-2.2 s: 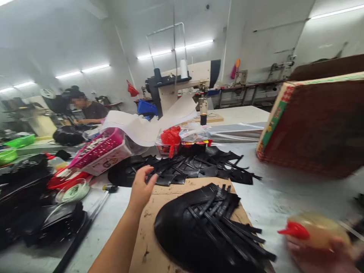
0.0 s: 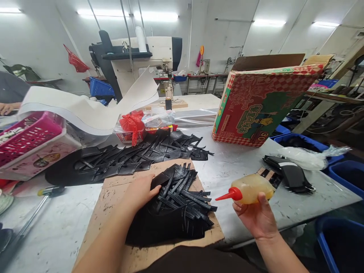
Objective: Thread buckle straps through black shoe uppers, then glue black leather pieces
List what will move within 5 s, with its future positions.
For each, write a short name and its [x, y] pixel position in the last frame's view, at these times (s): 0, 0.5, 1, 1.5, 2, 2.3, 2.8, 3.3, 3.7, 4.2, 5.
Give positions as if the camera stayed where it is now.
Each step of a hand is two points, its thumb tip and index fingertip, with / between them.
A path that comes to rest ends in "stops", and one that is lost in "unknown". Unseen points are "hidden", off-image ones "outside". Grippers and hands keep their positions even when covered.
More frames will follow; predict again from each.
glue squeeze bottle with red nozzle: [250, 190] [249, 190] [250, 191] [240, 202] [235, 203] [233, 200] [233, 200] [232, 188] [201, 157] [180, 160] [185, 149]
left hand: [159, 186]/[155, 178] [157, 183]/[159, 181] [174, 222]/[178, 212] [182, 209]/[182, 211] [182, 209]/[183, 209] [182, 210]/[183, 209] [182, 209]/[183, 208] [177, 203]/[181, 200] [159, 188]/[156, 179] [158, 184]/[157, 180] [162, 191]/[161, 181]
right hand: [261, 192]/[248, 182] [259, 192]/[246, 181] [260, 197]/[248, 182] [236, 219]/[234, 189] [231, 217]/[230, 187] [231, 213]/[228, 189] [234, 212]/[225, 196] [238, 195]/[226, 183] [207, 155]/[196, 154] [186, 156]/[178, 160] [184, 152]/[183, 149]

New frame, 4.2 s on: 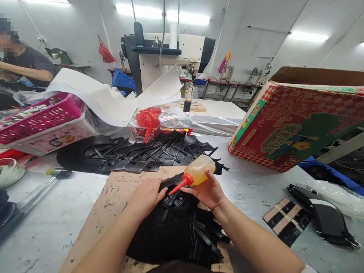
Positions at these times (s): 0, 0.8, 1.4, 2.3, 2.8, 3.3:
glue squeeze bottle with red nozzle: [198, 171] [202, 158] [204, 159] [226, 170] [255, 225] hidden
black strappy leather shoe upper: [168, 224] [169, 222] [168, 222] [170, 222] [170, 230] [92, 227]
left hand: [166, 189]/[164, 183] [170, 199]/[170, 187] [170, 199]/[170, 188] [171, 198]/[169, 186] [139, 233]/[132, 206] [74, 211]/[71, 202]
right hand: [207, 168]/[195, 169] [202, 161]/[200, 156] [204, 162]/[202, 156] [232, 169]/[222, 164] [270, 226]/[246, 212] unknown

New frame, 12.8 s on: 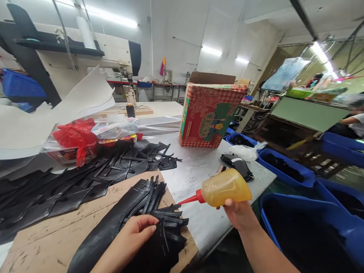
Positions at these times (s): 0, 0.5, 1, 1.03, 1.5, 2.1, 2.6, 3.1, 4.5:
glue squeeze bottle with red nozzle: [224, 190] [222, 208] [211, 207] [210, 207] [211, 211] [212, 209] [207, 207] [210, 214] [162, 166]
black strappy leather shoe upper: [128, 231] [128, 239] [129, 240] [129, 240] [130, 241] [132, 239] [132, 239] [131, 239] [138, 245]
left hand: [162, 227]/[161, 230] [160, 230]/[162, 231] [159, 231]/[161, 232] [159, 231]/[161, 233] [159, 231]/[163, 232] [159, 230]/[162, 233] [161, 230]/[163, 231] [160, 229]/[163, 229] [134, 204]/[129, 203]
right hand: [225, 200]/[217, 186] [221, 224]/[214, 200] unknown

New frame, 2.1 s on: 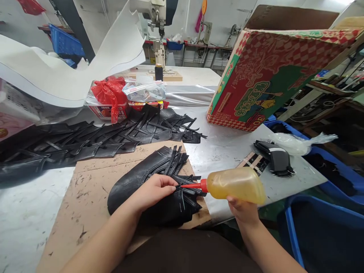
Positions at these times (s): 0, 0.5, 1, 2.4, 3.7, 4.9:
glue squeeze bottle with red nozzle: [233, 186] [230, 183] [229, 189] [186, 133] [181, 126] [186, 131]
left hand: [176, 189]/[178, 191] [178, 190]/[179, 191] [177, 189]/[179, 189] [155, 163]/[150, 161] [160, 171]/[152, 157] [159, 169]/[153, 156]
right hand: [227, 193]/[225, 178] [228, 190]/[226, 169] [233, 198]/[224, 181] [193, 129]/[183, 130] [179, 129]/[181, 121] [185, 135]/[186, 125]

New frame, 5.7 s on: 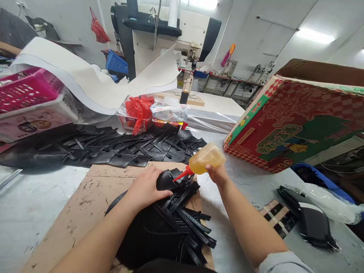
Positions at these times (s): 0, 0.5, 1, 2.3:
glue squeeze bottle with red nozzle: [205, 159] [224, 165] [255, 226] hidden
black strappy leather shoe upper: [159, 220] [161, 219] [151, 224] outside
left hand: [169, 191]/[165, 173] [169, 191]/[165, 173] [132, 192]/[121, 176] outside
right hand: [203, 166]/[204, 153] [226, 171]/[223, 159] [273, 233]/[245, 215] unknown

